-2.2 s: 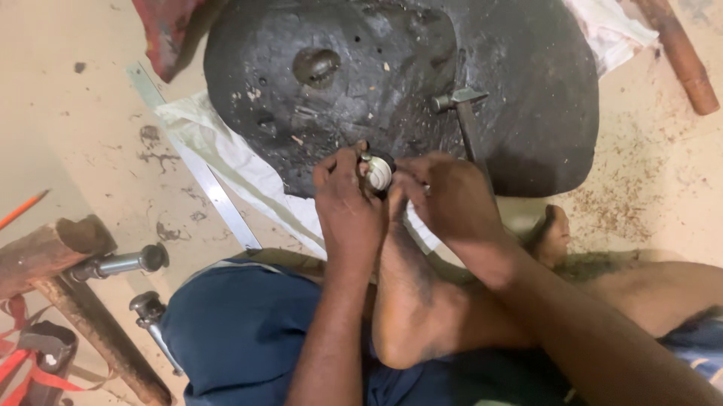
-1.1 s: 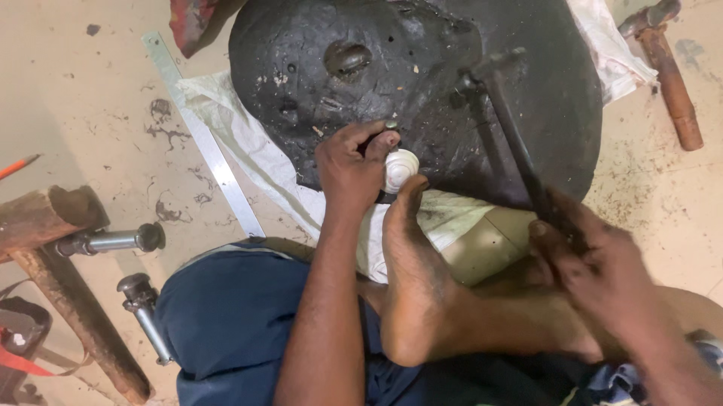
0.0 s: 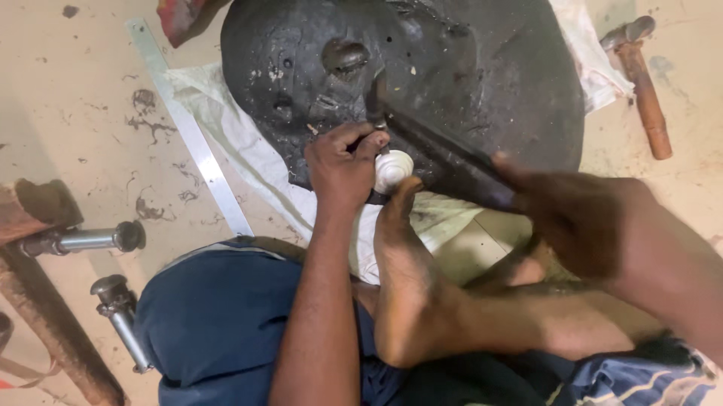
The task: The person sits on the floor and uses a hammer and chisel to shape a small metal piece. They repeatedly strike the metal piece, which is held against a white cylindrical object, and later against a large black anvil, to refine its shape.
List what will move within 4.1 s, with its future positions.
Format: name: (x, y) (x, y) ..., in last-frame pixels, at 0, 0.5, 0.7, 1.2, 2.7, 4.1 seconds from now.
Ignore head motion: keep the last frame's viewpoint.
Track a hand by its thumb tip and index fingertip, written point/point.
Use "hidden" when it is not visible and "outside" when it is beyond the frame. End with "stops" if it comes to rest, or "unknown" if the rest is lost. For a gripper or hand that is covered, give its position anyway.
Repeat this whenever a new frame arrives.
small hammer with long black handle: (441, 147) (504, 76) (447, 136) (639, 114) (513, 196) (527, 124)
small steel chisel: (381, 126) (375, 132) (361, 137) (391, 127) (420, 140) (382, 125)
left hand: (383, 135)/(374, 126) (379, 140)/(369, 133) (366, 140)/(359, 134) (384, 135)/(376, 125) (391, 152)/(397, 138) (373, 136)/(366, 126)
right hand: (540, 224)/(521, 181) (567, 169)/(552, 134) (535, 220)/(515, 169) (572, 236)/(572, 185) (508, 287)/(528, 255) (535, 251)/(522, 205)

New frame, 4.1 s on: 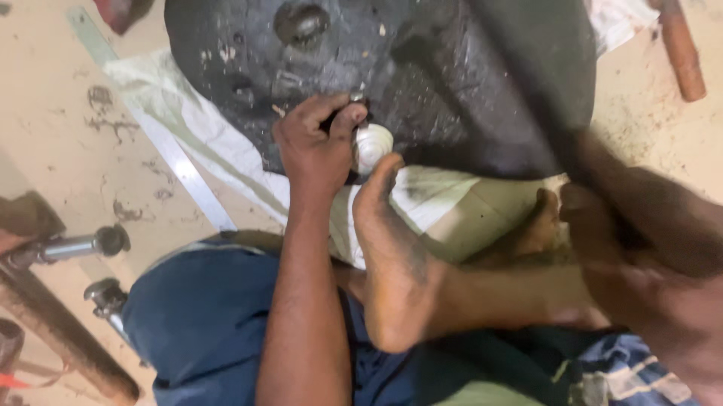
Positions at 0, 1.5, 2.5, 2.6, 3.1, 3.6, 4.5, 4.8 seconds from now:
small hammer with long black handle: (522, 79) (461, 107) (471, 106) (521, 72) (450, 114) stops
small steel chisel: (357, 98) (320, 128) (364, 92) (326, 84) (340, 115) (340, 202) stops
round ridged silver piece on black base: (372, 145) (372, 145) (372, 145) (372, 145) (391, 162) (388, 161) (406, 320) (423, 350)
left hand: (357, 109)/(348, 99) (331, 137)/(319, 134) (374, 98)/(363, 88) (346, 91)/(339, 91) (350, 116)/(349, 114) (387, 162)/(387, 124) (418, 348)/(397, 300) (439, 391)/(429, 325)
right hand: (538, 222)/(522, 173) (447, 147)/(464, 99) (554, 178)/(535, 116) (560, 167)/(551, 111) (386, 175)/(376, 105) (368, 147)/(356, 115) (403, 316)/(392, 264) (414, 367)/(396, 306)

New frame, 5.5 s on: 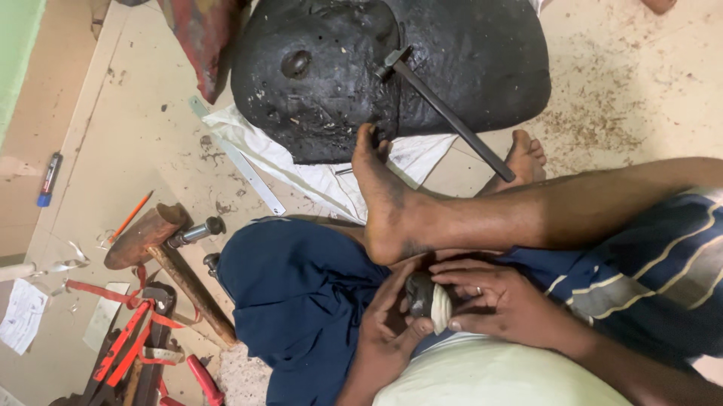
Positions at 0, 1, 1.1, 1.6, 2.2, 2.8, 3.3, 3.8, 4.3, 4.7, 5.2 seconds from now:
small hammer with long black handle: (446, 113) (446, 113) (446, 113) (446, 113) (446, 113) (446, 113) (465, 96) (450, 50) (414, 74) (471, 74) (501, 81)
small steel chisel: (343, 171) (343, 171) (343, 171) (343, 171) hidden hidden hidden (370, 144) (370, 131) (346, 127) (377, 120)
round ridged silver piece on black base: (433, 302) (440, 296) (442, 297) (434, 272) (394, 125) (398, 125) (401, 118) (401, 118) (389, 131) (382, 130) (382, 130)
left hand: (436, 323)/(414, 265) (404, 282)/(420, 308) (410, 286)/(422, 300) (460, 291)/(447, 260) (407, 114)/(380, 99) (410, 121)/(376, 113) (386, 174)/(384, 169) (381, 139)/(374, 132) (386, 124)/(378, 118) (355, 127)/(344, 108) (385, 124)/(376, 100)
right hand: (455, 327)/(432, 278) (454, 320)/(433, 279) (458, 318)/(437, 282) (448, 291)/(431, 247) (372, 117)/(388, 104) (381, 114)/(388, 98) (463, 140)/(471, 94) (414, 99)/(421, 74) (367, 112)/(388, 91) (451, 116)/(460, 108) (550, 141)/(534, 94)

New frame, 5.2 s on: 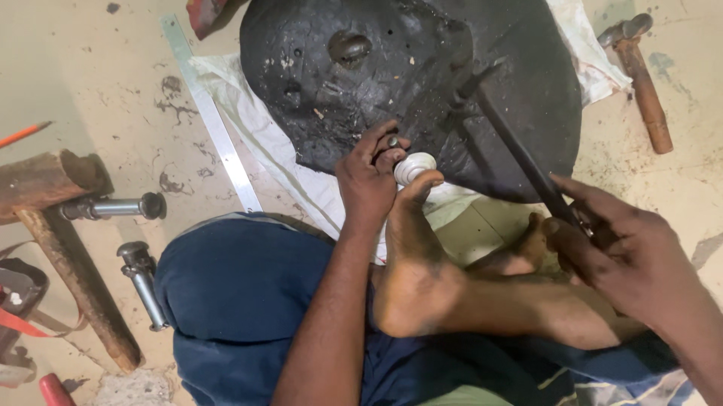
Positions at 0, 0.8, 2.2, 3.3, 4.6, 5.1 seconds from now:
small hammer with long black handle: (517, 152) (508, 111) (583, 100) (583, 110) (704, 100) (651, 97)
small steel chisel: (392, 143) (397, 137) (405, 138) (407, 133) (400, 137) (394, 143)
left hand: (394, 148)/(395, 120) (404, 146)/(390, 112) (408, 138)/(395, 110) (411, 141)/(393, 102) (442, 163)/(389, 112) (436, 165)/(376, 112)
right hand: (555, 233)/(552, 182) (593, 217)/(580, 153) (608, 245)/(595, 191) (557, 232)/(534, 174) (631, 227)/(636, 173) (644, 215)/(641, 183)

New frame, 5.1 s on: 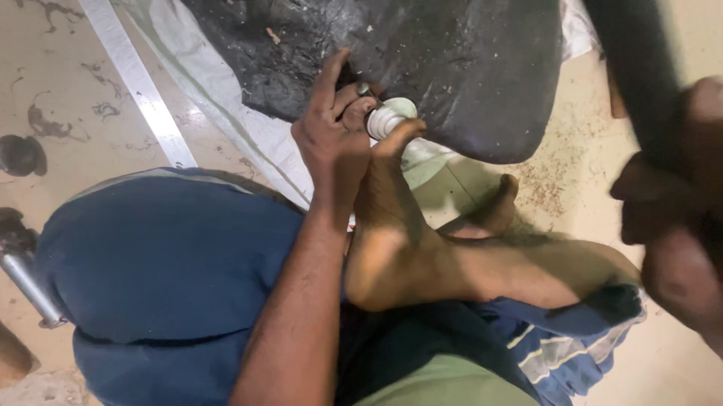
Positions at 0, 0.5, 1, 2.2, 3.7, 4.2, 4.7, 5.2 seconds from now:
small hammer with long black handle: (633, 56) (700, 63) (551, 97) (468, 102) (581, 129) (452, 146) (484, 197) (602, 142)
small steel chisel: (364, 90) (373, 82) (375, 80) (384, 78) (407, 86) (411, 92) (416, 94) (355, 24)
left hand: (412, 119)/(342, 49) (421, 121)/(363, 41) (379, 78)/(356, 26) (381, 72)/(362, 24) (406, 104)/(409, 33) (398, 98)/(416, 36) (408, 116)/(429, 46) (355, 45)/(362, 23)
right hand: (622, 180)/(624, 147) (626, 194)/(630, 151) (575, 182)/(566, 113) (540, 206)/(563, 214) (553, 235)/(571, 210) (483, 258)/(495, 226) (484, 257)/(502, 219) (538, 251)/(585, 220)

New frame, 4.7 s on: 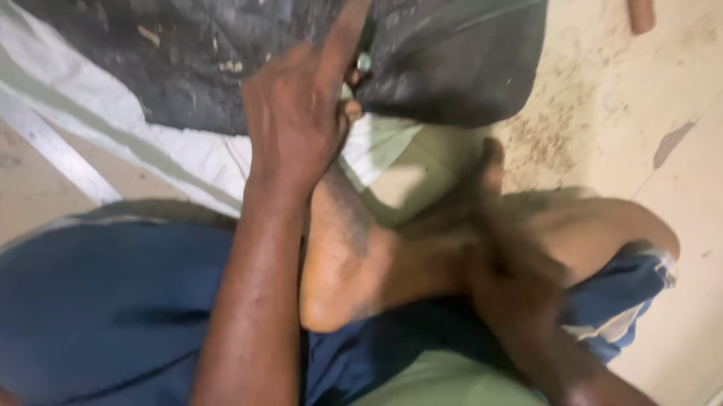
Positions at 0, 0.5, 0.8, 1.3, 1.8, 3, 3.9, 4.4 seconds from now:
small hammer with long black handle: (469, 169) (608, 82) (515, 66) outside (353, 80) (405, 67) (456, 81) (436, 121)
small steel chisel: (363, 63) outside (298, 54) (308, 63) (306, 70) (318, 59) (331, 56) (347, 60)
left hand: (364, 90)/(360, 0) (269, 21)/outside (301, 67)/(291, 25) (374, 97)/(284, 24) (374, 100)/(280, 30) (389, 107)/(287, 2) (338, 56)/outside (364, 89)/outside
right hand: (477, 238)/(491, 194) (535, 228)/(592, 184) (543, 188)/(560, 129) (636, 139)/(644, 96) (498, 190)/(428, 106) (517, 162)/(477, 89) (518, 200)/(526, 166) (486, 214)/(495, 183)

